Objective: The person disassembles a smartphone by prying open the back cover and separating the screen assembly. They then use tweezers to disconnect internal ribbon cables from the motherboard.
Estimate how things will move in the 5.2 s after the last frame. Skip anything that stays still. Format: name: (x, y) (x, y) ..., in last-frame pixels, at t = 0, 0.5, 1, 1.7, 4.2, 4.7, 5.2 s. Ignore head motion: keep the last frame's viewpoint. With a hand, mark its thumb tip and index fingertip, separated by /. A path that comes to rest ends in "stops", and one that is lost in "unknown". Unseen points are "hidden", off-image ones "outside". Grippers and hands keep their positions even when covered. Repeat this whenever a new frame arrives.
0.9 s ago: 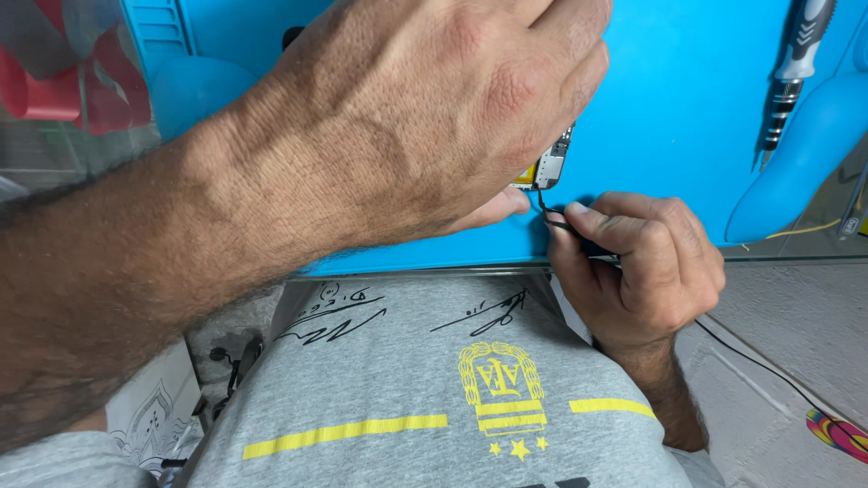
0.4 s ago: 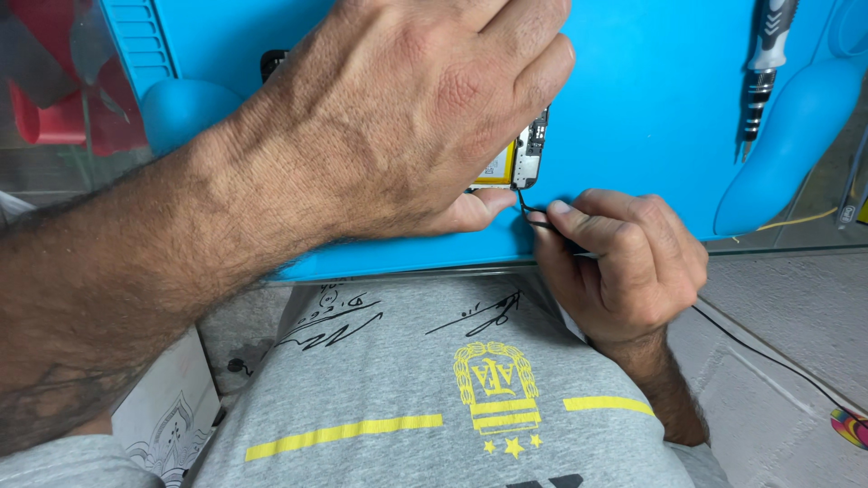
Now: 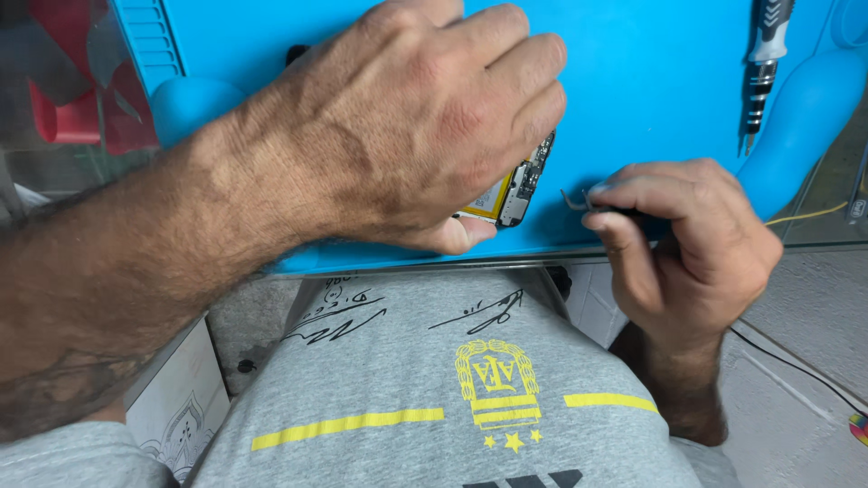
opened smartphone: (496, 188) (481, 182) (480, 187) (482, 194) hidden hidden (445, 124)
black curved tweezers: (606, 210) (569, 209) (559, 208) (553, 209) (504, 199) (492, 214) (482, 216)
left hand: (502, 214)/(491, 115) (480, 226)/(498, 102) (479, 231)/(500, 110) (484, 241)/(506, 117) unknown
right hand: (589, 200)/(601, 195) (556, 201)/(572, 190) (552, 195)/(561, 188) (539, 189)/(561, 186) (481, 192)/(505, 183) (470, 208)/(503, 193) (463, 206)/(482, 193)

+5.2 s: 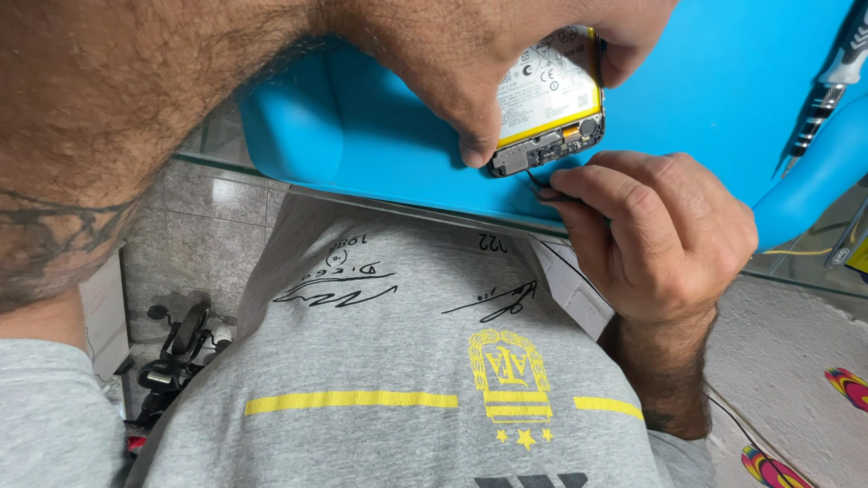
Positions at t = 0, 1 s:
black curved tweezers: (564, 194) (656, 191)
right hand: (550, 179)/(569, 170) (625, 184)/(644, 164)

